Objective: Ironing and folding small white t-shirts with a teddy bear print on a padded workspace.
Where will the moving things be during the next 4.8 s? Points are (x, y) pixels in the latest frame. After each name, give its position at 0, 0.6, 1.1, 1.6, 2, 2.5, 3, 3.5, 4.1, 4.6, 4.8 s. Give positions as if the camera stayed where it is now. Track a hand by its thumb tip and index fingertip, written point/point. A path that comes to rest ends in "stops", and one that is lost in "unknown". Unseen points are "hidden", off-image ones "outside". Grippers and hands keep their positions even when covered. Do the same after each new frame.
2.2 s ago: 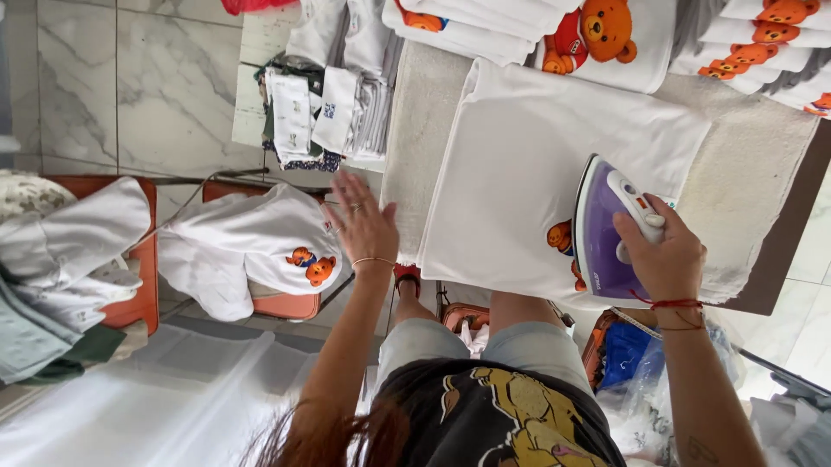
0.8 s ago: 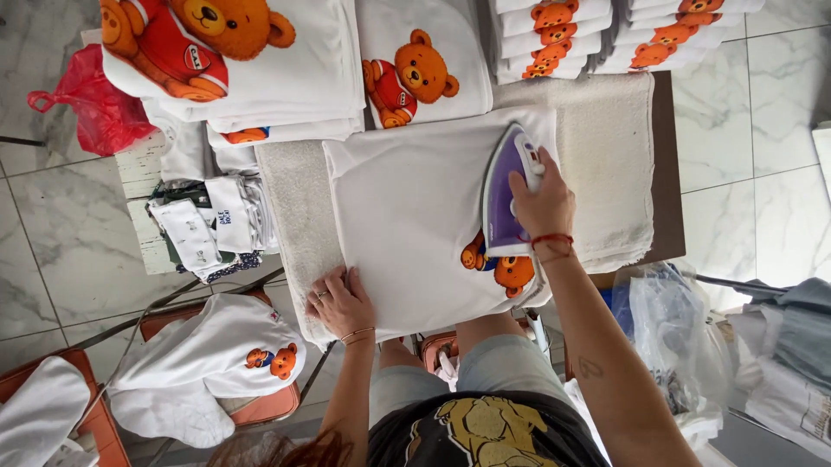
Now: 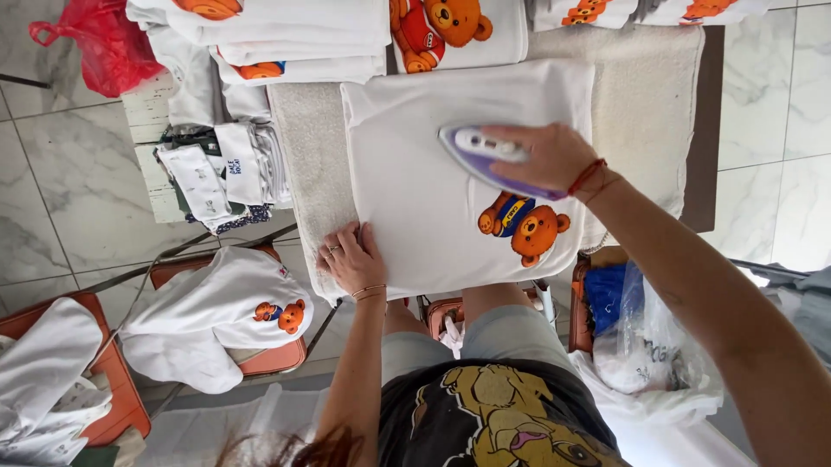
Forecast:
purple and white steam iron: (496, 158) (475, 163) (441, 208) (474, 267) (646, 238) (667, 179) (667, 179) (657, 178) (526, 137) (422, 164) (432, 167)
white cloth with blue-shirted teddy bear print: (465, 182) (465, 182) (465, 182) (465, 182) (465, 182) (467, 180) (483, 235) (474, 208) (460, 198) stops
left hand: (369, 223)/(358, 227) (362, 232)/(354, 229) (366, 294)/(361, 296) (376, 303)/(377, 307) (365, 293)/(355, 289) (364, 235)/(357, 239) (380, 280)/(373, 286) (376, 178)/(357, 181) (350, 139)/(343, 150) (340, 137)/(335, 135) (336, 135)/(330, 131)
right hand: (491, 172)/(481, 136) (465, 170)/(457, 134) (430, 216)/(418, 182) (465, 277)/(472, 244) (647, 215)/(675, 198) (558, 218)/(582, 212) (585, 258)/(602, 255) (672, 162)/(702, 148) (514, 141)/(524, 110) (415, 179)/(406, 142) (415, 175)/(420, 137)

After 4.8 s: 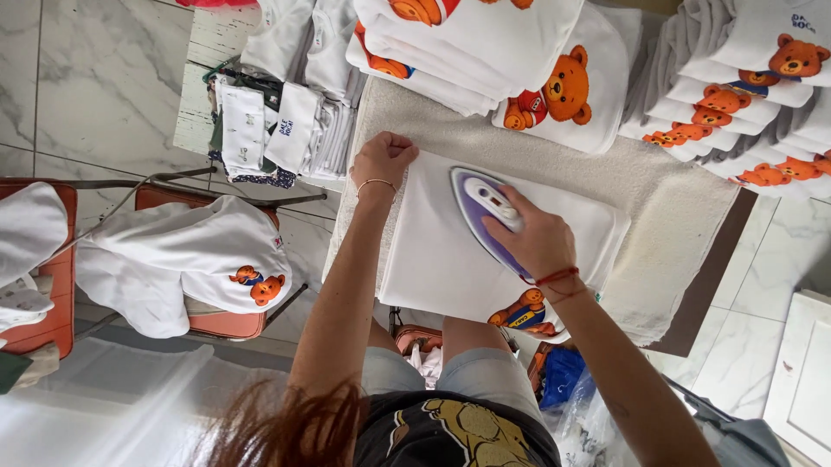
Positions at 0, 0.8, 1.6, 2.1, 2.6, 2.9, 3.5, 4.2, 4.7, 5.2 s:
purple and white steam iron: (493, 221) (674, 261) (694, 275) (694, 275) (694, 275) (694, 275) (683, 271) (471, 233) (448, 315) (633, 292)
white cloth with blue-shirted teddy bear print: (496, 253) (496, 253) (552, 380) (586, 373) (542, 280) (532, 273) (506, 270) (486, 278) (486, 278) (497, 276)
left hand: (415, 154)/(410, 147) (429, 171)/(408, 154) (415, 365)/(423, 336) (406, 432)/(426, 435) (421, 257)/(402, 265) (415, 290)/(418, 279) (400, 322)/(385, 289) (398, 311)/(386, 312) (401, 331)/(388, 322) (403, 342)/(392, 320)
right hand: (481, 223)/(496, 191) (682, 247)/(699, 237) (683, 378)/(687, 347) (698, 451)/(698, 426) (640, 297)/(634, 291) (602, 334)/(607, 323) (691, 272)/(731, 261) (459, 258)/(466, 224) (444, 342)/(428, 311) (633, 292)/(662, 271)

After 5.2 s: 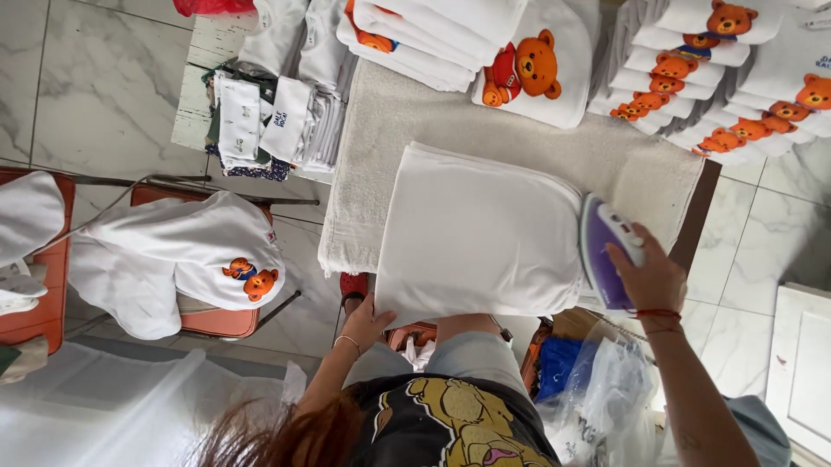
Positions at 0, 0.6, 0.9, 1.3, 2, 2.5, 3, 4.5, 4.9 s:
purple and white steam iron: (612, 254) (644, 238) stops
white cloth with blue-shirted teddy bear print: (480, 236) (497, 268) (499, 282) (520, 225) (520, 210) (510, 222) (582, 225) (520, 201) (524, 197)
left hand: (395, 317)/(383, 299) (432, 347)/(432, 330) (396, 338)/(399, 343) (408, 176)/(419, 177) (474, 214)/(469, 174) (428, 229)/(409, 225) (618, 289)/(620, 260) (480, 221)/(465, 226) (486, 191)/(483, 176)
right hand: (609, 246)/(634, 226) (566, 316)/(558, 309) (578, 342)/(582, 336) (627, 219)/(613, 218) (526, 229)/(548, 197) (492, 246)/(515, 214) (608, 259)/(615, 243) (566, 208)/(568, 215) (578, 174)/(575, 169)

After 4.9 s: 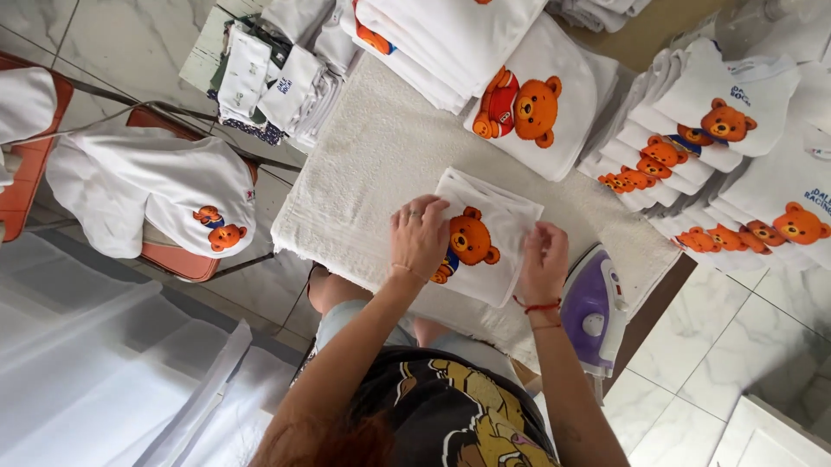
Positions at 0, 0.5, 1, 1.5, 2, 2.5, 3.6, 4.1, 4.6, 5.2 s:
purple and white steam iron: (592, 313) (592, 313) (592, 313) (592, 313) (592, 313) (581, 327) (555, 306) (533, 296) (501, 297) (583, 304)
left hand: (444, 223)/(445, 207) (476, 195)/(468, 185) (496, 215)/(487, 203) (493, 205)/(494, 205) (496, 239)/(500, 197) (453, 226)/(463, 217) (436, 211)/(430, 204) (460, 186)/(446, 181) (450, 210)/(435, 206) (494, 259)/(482, 229)
right hand: (535, 234)/(536, 228) (520, 223)/(511, 228) (515, 224)/(505, 226) (517, 222)/(526, 221) (512, 258)/(548, 229) (590, 306)/(613, 293) (553, 290)/(573, 270) (520, 291)/(540, 268) (514, 298)/(543, 271) (592, 291)/(621, 281)

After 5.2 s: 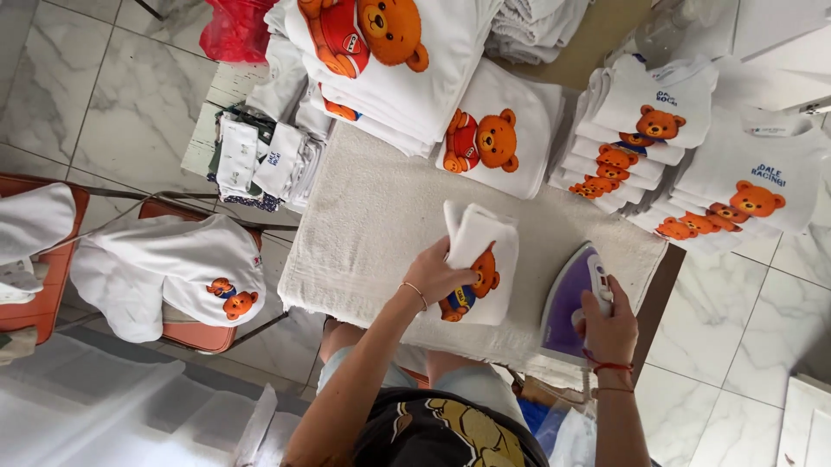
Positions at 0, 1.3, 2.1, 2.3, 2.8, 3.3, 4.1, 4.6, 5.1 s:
white cloth with blue-shirted teddy bear print: (478, 266) (504, 266) (505, 146) stops
white cloth with blue-shirted teddy bear print: (169, 270) (169, 270) (169, 270) (169, 270) (169, 270) (169, 270) (178, 267) (90, 299) outside
left hand: (478, 277)/(464, 250) (479, 251)/(465, 244) (397, 319)/(403, 297) (408, 325)/(410, 304) (444, 342)/(456, 326) (266, 319)/(272, 315) (233, 306)/(237, 311) (162, 307)/(165, 309) (189, 289)/(176, 297)
right hand: (580, 290)/(606, 276) (542, 276)/(553, 251) (540, 175)/(539, 155) (607, 90)/(602, 83) (620, 155)/(669, 109) unknown

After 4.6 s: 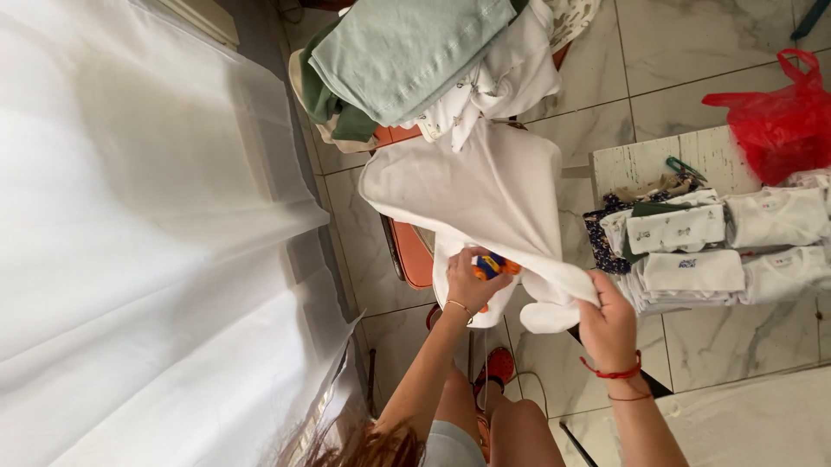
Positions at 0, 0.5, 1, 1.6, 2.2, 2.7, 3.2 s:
white cloth with blue-shirted teddy bear print: (480, 208) (699, 301) outside outside outside outside outside
left hand: (513, 278)/(485, 261) (486, 244)/(460, 229) (461, 220)/(443, 210) (572, 289)/(614, 278) (461, 466)/(466, 408) (672, 352)/(658, 317) outside
right hand: (579, 298)/(570, 273) (813, 366)/outside outside unknown

